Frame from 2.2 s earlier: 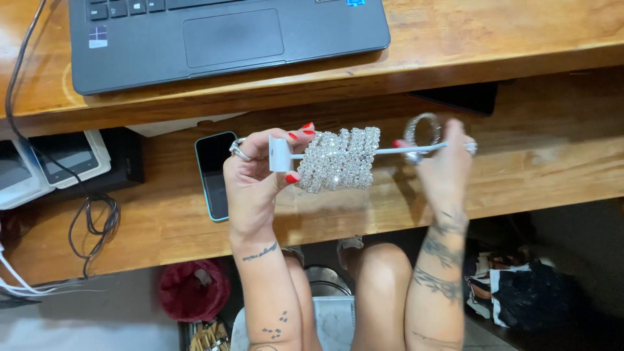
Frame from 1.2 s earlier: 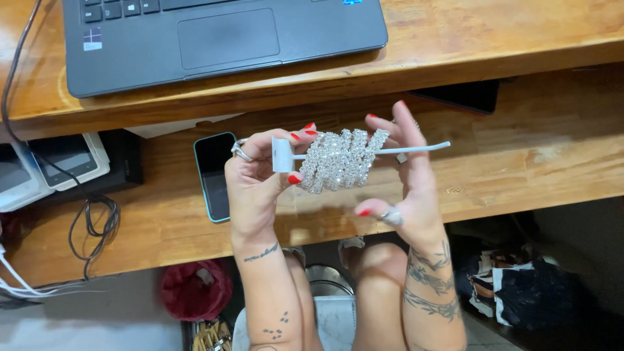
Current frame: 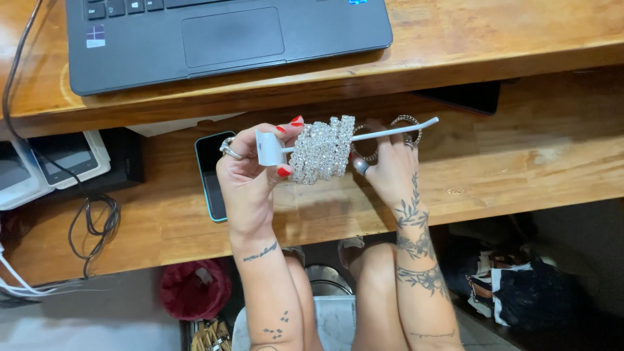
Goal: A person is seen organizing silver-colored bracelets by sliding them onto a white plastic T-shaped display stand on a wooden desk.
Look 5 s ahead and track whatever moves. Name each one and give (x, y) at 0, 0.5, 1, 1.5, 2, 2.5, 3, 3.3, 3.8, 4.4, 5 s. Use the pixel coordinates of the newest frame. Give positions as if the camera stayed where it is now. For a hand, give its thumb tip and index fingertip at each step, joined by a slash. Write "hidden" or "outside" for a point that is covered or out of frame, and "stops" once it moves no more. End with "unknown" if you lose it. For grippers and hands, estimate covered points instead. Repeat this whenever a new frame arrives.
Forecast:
white display hook: (349, 139) (371, 152) (370, 157) (367, 155) (368, 157) (372, 160) (362, 151) (355, 140) (354, 138) (376, 155) (369, 150)
silver rhinestone bracelet: (341, 146) (361, 158) (444, 158) (454, 130) (453, 131) (451, 132) stops
silver rhinestone bracelet: (327, 150) (344, 160) (353, 162) (349, 161) (348, 162) (411, 157) (480, 141) (349, 145) (337, 144) (316, 142) (316, 142)
silver rhinestone bracelet: (312, 153) (330, 161) (330, 163) (326, 163) (328, 164) (332, 169) (326, 160) (322, 153) (323, 152) (346, 158) (483, 146)
silver rhinestone bracelet: (299, 154) (317, 162) (317, 164) (314, 164) (316, 166) (320, 169) (313, 160) (308, 154) (309, 152) (327, 160) (321, 157)
left hand: (296, 166)/(281, 132) (316, 175)/(302, 136) (317, 177)/(304, 137) (312, 176)/(300, 136) (317, 178)/(304, 138) (321, 182)/(308, 142) (299, 172)/(292, 140) (305, 165)/(289, 130) (304, 162)/(289, 126) (328, 177)/(315, 136) (310, 171)/(302, 137)
right hand: (356, 157)/(371, 119) (356, 229)/(379, 106) (409, 196)/(451, 115) (438, 135)/(474, 116) (419, 154)/(412, 106) (374, 180)/(425, 119) (439, 142)/(494, 112) (335, 161)/(363, 119) (336, 169)/(334, 151) (319, 188)/(350, 119) (468, 156)/(517, 125)

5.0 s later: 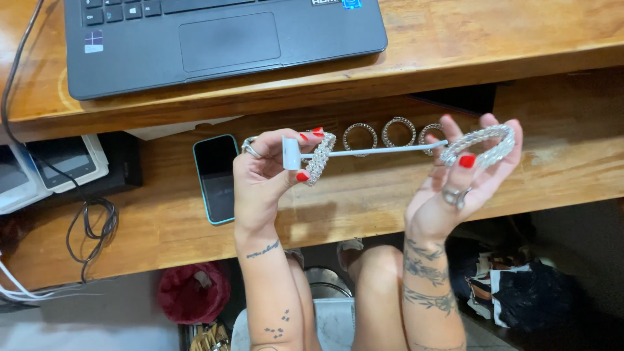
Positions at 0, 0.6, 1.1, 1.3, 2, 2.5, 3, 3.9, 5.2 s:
white display hook: (366, 152) (368, 149) (395, 183) (388, 170) (340, 130) (337, 131) (333, 127) (365, 142) (332, 116)
silver rhinestone bracelet: (314, 144) (314, 144) (314, 144) (314, 144) (314, 144) (314, 144) (314, 144) (314, 144) (422, 119)
silver rhinestone bracelet: (479, 147) (414, 159) (423, 157) stops
silver rhinestone bracelet: (319, 159) (323, 157) (345, 179) (388, 171) (361, 163) (359, 168) (373, 148) (383, 138) (293, 136)
left hand: (308, 173)/(300, 139) (317, 172)/(305, 136) (346, 203)/(336, 159) (337, 190)/(324, 148) (297, 159)/(281, 127) (291, 157)/(276, 127) (286, 155)/(272, 125) (316, 166)/(302, 134) (280, 151)/(264, 119)
right hand: (463, 157)/(511, 127) (401, 171)/(415, 137) (322, 207)/(352, 135) (359, 202)/(403, 132) (347, 178)/(370, 148) (353, 188)/(358, 157) (366, 158)/(379, 119) (386, 166)/(406, 106) (415, 136)/(416, 139)

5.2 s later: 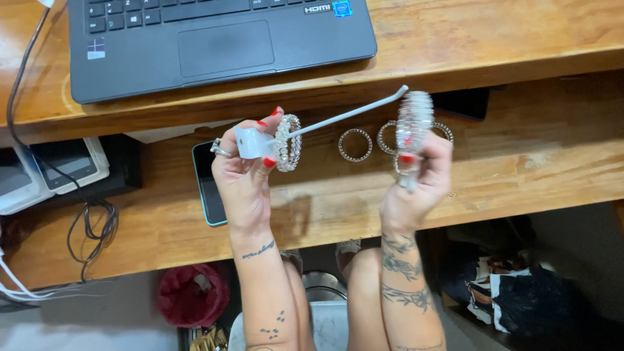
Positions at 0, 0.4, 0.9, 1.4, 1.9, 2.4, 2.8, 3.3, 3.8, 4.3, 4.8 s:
white display hook: (326, 123) (351, 141) (343, 133) (336, 128) (351, 138) (344, 130) (341, 128) (361, 145) (335, 123) (339, 128) (367, 147)
silver rhinestone bracelet: (394, 137) (394, 137) (394, 137) (394, 137) (394, 137) (395, 137) (384, 149) (411, 143) (331, 133) (335, 135) (355, 154)
silver rhinestone bracelet: (355, 145) (355, 145) (355, 146) (395, 143) (359, 152) (327, 146) (325, 141) (340, 154) (316, 139) (321, 140) (339, 156)
silver rhinestone bracelet: (414, 125) (375, 129) (324, 152) (319, 146) (329, 151) (313, 146) (311, 145) (326, 155) (304, 143) (309, 146) (328, 158)
silver rhinestone bracelet: (410, 164) (410, 164) (410, 164) (410, 164) (410, 164) (410, 164) (410, 164) (410, 164) (410, 164) (402, 165) (464, 135)
silver rhinestone bracelet: (288, 142) (307, 153) (301, 149) (295, 144) (306, 150) (300, 147) (298, 147) (314, 156) (291, 146) (296, 148) (317, 160)
left hand: (274, 157)/(259, 126) (303, 167)/(287, 135) (294, 162)/(279, 131) (289, 157)/(274, 129) (302, 163)/(290, 135) (298, 158)/(284, 129) (297, 156)/(283, 130) (312, 168)/(300, 139) (284, 154)/(272, 130) (292, 157)/(277, 132) (310, 167)/(302, 140)
right hand: (407, 142)/(408, 144) (375, 155)/(386, 146) (351, 166)/(356, 155) (401, 163)/(405, 154) (388, 162)/(391, 151) (369, 156)/(387, 136) (379, 152)/(379, 144) (410, 164)/(429, 154) (402, 157)/(409, 149) (396, 176)/(403, 151) (443, 167)/(480, 173)

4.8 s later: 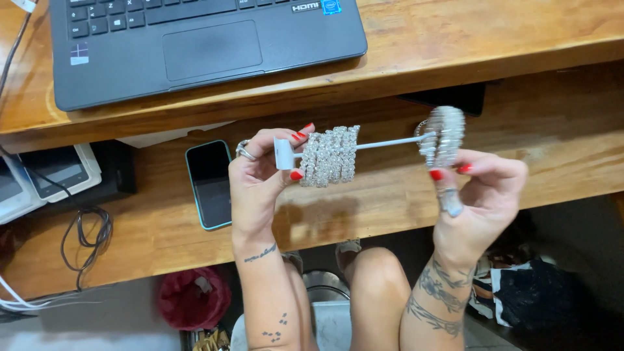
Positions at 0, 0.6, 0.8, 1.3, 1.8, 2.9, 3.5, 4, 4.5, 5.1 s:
white display hook: (359, 146) (342, 132) (337, 129) (337, 130) (346, 131) (334, 142) (331, 138) (319, 143) (326, 150) (328, 150)
silver rhinestone bracelet: (346, 154) (337, 140) (334, 138) (335, 138) (343, 138) (325, 148) (320, 148) (311, 149) (317, 155) (321, 156)
silver rhinestone bracelet: (331, 156) (324, 145) (321, 143) (322, 144) (328, 143) (312, 155) (308, 153) (298, 154) (304, 160) (305, 160)
silver rhinestone bracelet: (431, 135) (431, 135) (432, 135) (423, 129) (374, 131) (389, 132) (378, 152) (349, 159) stops
silver rhinestone bracelet: (320, 159) (312, 149) (309, 149) (309, 150) (317, 149) (302, 159) (298, 158) (288, 160) (294, 165) (294, 165)
silver rhinestone bracelet: (443, 138) (379, 130) (370, 132) (356, 134) (359, 134) (330, 150) (330, 148) (320, 149) (328, 156) (420, 126)
silver rhinestone bracelet: (308, 161) (298, 152) (295, 151) (294, 153) (303, 152) (289, 161) (286, 160) (276, 162) (282, 168) (282, 167)
left hand: (301, 169)/(292, 141) (292, 158)/(282, 134) (289, 160)/(276, 134) (291, 160)/(277, 134) (295, 158)/(281, 131) (279, 169)/(272, 140) (278, 168)/(267, 141) (268, 168)/(259, 143) (271, 176)/(265, 147) (274, 176)/(266, 148)
right hand: (437, 165)/(474, 170) (414, 155)/(435, 142) (404, 163)/(416, 150) (424, 144)/(431, 142) (388, 145)/(401, 142) (374, 146)/(412, 82) (369, 162)/(384, 135) (372, 139)/(373, 108) (340, 190)/(396, 91) (417, 155)/(470, 96)

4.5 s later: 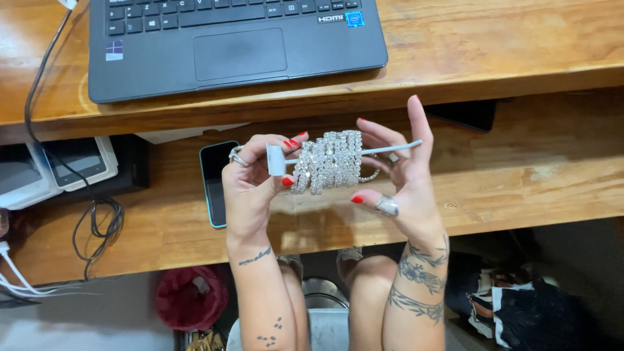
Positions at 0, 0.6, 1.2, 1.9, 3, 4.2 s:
silver rhinestone bracelet: (335, 159) (339, 160) (331, 153) (337, 153) (343, 155) (353, 145)
silver rhinestone bracelet: (352, 158) (441, 136) (413, 147) (398, 154) (414, 143) (414, 143)
right hand: (356, 194)/(414, 102) (435, 163)/(487, 110) (395, 161)/(425, 129) (388, 156)/(403, 132) (364, 211)/(379, 110) (342, 164)/(368, 129)

